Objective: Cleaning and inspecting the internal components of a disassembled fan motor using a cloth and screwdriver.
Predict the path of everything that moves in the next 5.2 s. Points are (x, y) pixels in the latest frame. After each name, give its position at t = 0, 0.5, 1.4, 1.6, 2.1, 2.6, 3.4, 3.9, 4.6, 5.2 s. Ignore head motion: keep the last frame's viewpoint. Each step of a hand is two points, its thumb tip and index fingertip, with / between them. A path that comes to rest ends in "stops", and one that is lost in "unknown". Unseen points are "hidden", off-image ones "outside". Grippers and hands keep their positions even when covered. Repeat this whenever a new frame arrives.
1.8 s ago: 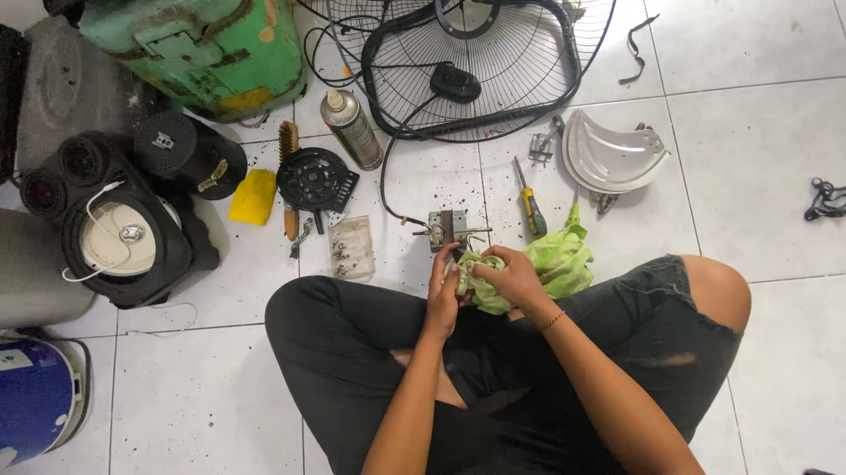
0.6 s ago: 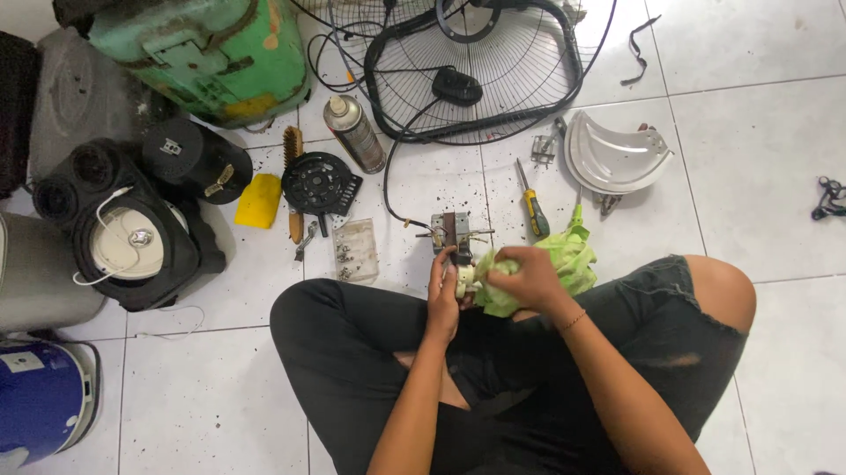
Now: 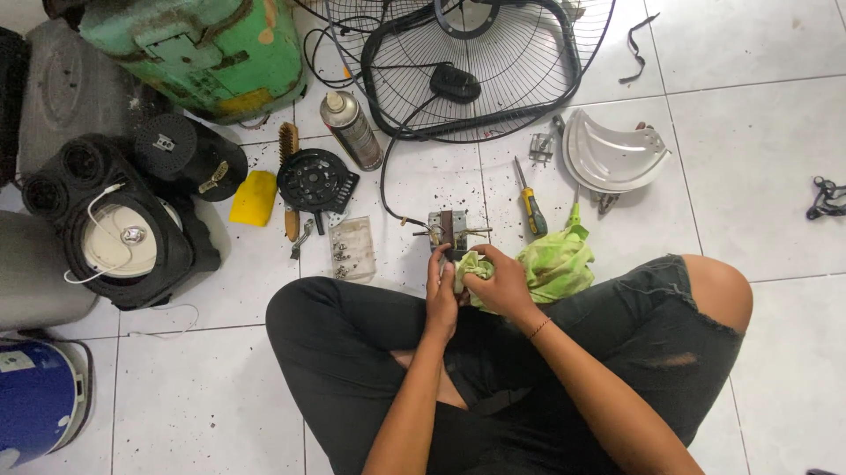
left hand: (448, 261)/(450, 245) (454, 265)/(455, 246) (452, 266)/(453, 247) (450, 265)/(452, 247) (452, 266)/(452, 247) (453, 266)/(452, 247) (479, 279)/(454, 244) stops
right hand: (469, 273)/(475, 252) (475, 264)/(480, 262) (474, 272)/(476, 266) (472, 276)/(479, 267) (484, 269)/(486, 258) (477, 277)/(484, 260) (484, 263)/(480, 256) (473, 276)/(478, 264) (479, 274)/(481, 262) (470, 277)/(474, 269)

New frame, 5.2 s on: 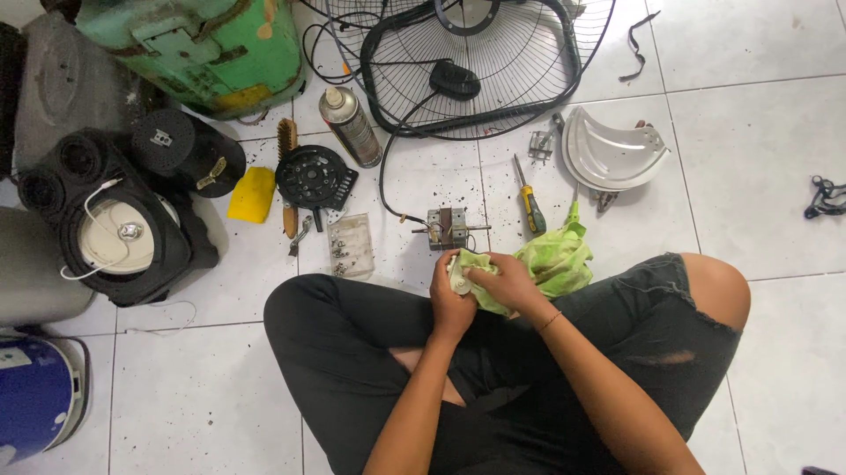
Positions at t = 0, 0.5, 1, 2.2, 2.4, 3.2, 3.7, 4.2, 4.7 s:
right hand: (469, 276)/(474, 268) (475, 278)/(474, 274) (477, 273)/(477, 271) (475, 279)/(480, 270) (479, 279)/(477, 273) (477, 278)/(490, 268) (479, 276)/(484, 280) (481, 275)/(488, 285) (496, 267)/(493, 264)

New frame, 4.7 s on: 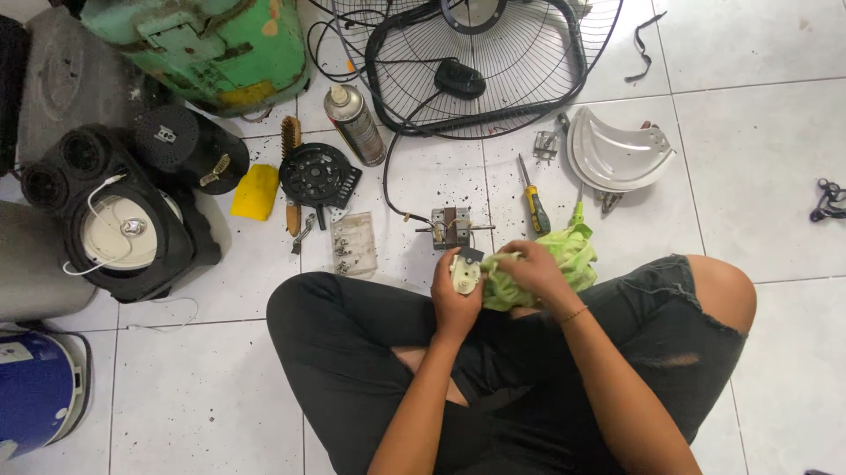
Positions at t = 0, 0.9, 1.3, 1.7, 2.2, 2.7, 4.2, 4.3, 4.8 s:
right hand: (499, 265)/(496, 262) (476, 279)/(473, 269) (476, 295)/(471, 288) (481, 287)/(474, 280) (479, 288)/(468, 278) (475, 282)/(469, 270) (477, 282)/(471, 271) (481, 286)/(471, 278) (493, 259)/(492, 249)

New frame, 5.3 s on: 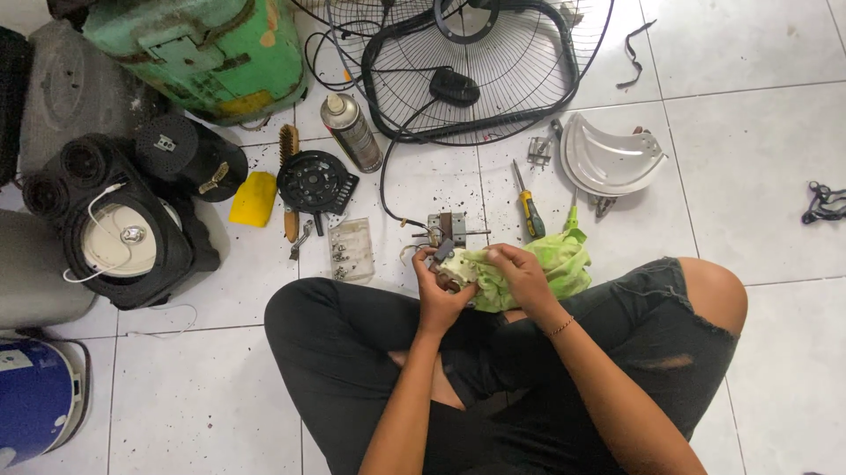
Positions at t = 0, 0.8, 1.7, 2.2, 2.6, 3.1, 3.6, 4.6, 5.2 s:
right hand: (500, 251)/(486, 253) (481, 272)/(480, 262) (475, 273)/(476, 263) (475, 277)/(476, 267) (474, 265)/(472, 254) (476, 278)/(466, 266) (484, 262)/(482, 256) (488, 261)/(486, 255) (483, 280)/(471, 270)

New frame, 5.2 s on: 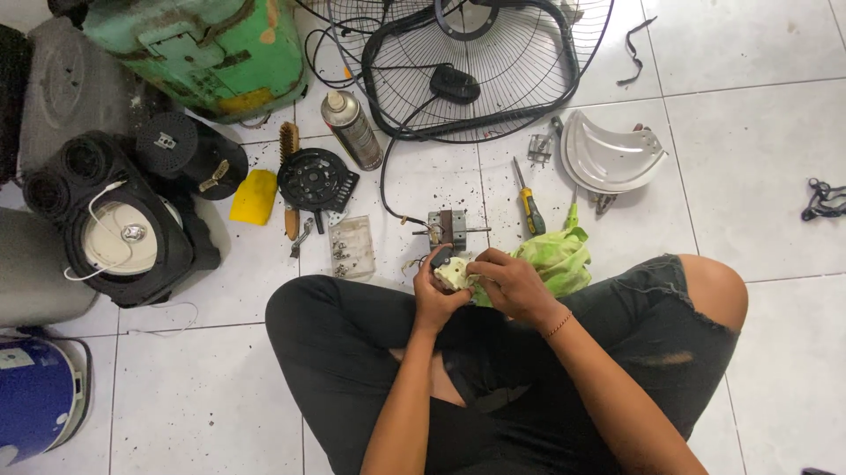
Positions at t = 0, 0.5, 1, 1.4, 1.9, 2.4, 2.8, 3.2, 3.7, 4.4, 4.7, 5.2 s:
left hand: (472, 288)/(452, 247) (475, 288)/(454, 246) (477, 285)/(444, 244) (478, 281)/(442, 249) (478, 283)/(444, 248) (474, 281)/(439, 251) (465, 273)/(434, 251) (463, 279)/(434, 250) (470, 281)/(440, 254) stops
right hand: (482, 281)/(470, 270) (481, 271)/(477, 262) (487, 265)/(484, 259) (482, 271)/(478, 258) (480, 275)/(478, 262) (477, 275)/(472, 262) (478, 274)/(471, 260) (477, 266)/(480, 254) (476, 267)/(480, 261) (474, 271)/(467, 261) (475, 271)/(467, 260) (470, 271)/(476, 265)

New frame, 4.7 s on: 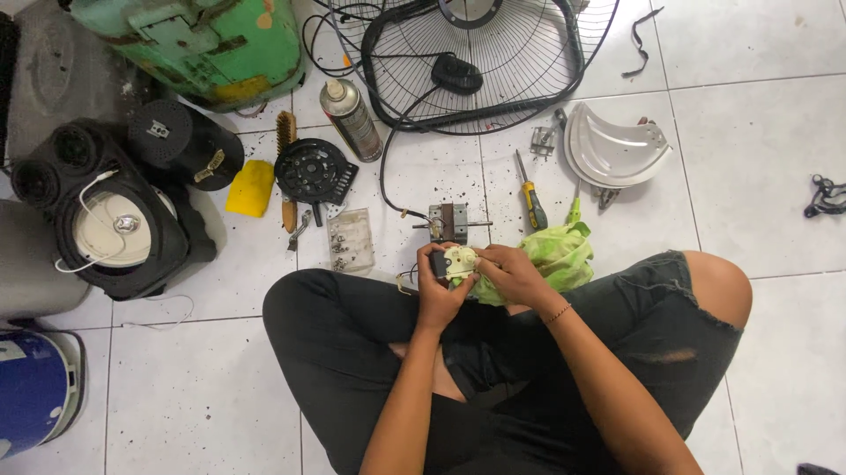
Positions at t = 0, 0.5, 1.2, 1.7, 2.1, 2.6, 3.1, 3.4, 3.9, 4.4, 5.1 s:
left hand: (477, 276)/(446, 249) (476, 272)/(446, 248) (478, 277)/(448, 250) (480, 277)/(448, 251) (473, 277)/(447, 249) (474, 278)/(441, 245) (477, 286)/(450, 246) (472, 273)/(447, 238) (483, 280)/(457, 233) (473, 279)/(458, 232) (475, 274)/(449, 230)
right hand: (478, 263)/(470, 251) (474, 263)/(480, 257) (467, 268)/(461, 252) (480, 259)/(470, 249) (486, 244)/(479, 249) (476, 263)/(479, 257) (478, 258)/(472, 252) (483, 258)/(478, 266) (495, 245)/(493, 253) (462, 270)/(467, 264) (473, 273)/(476, 267)

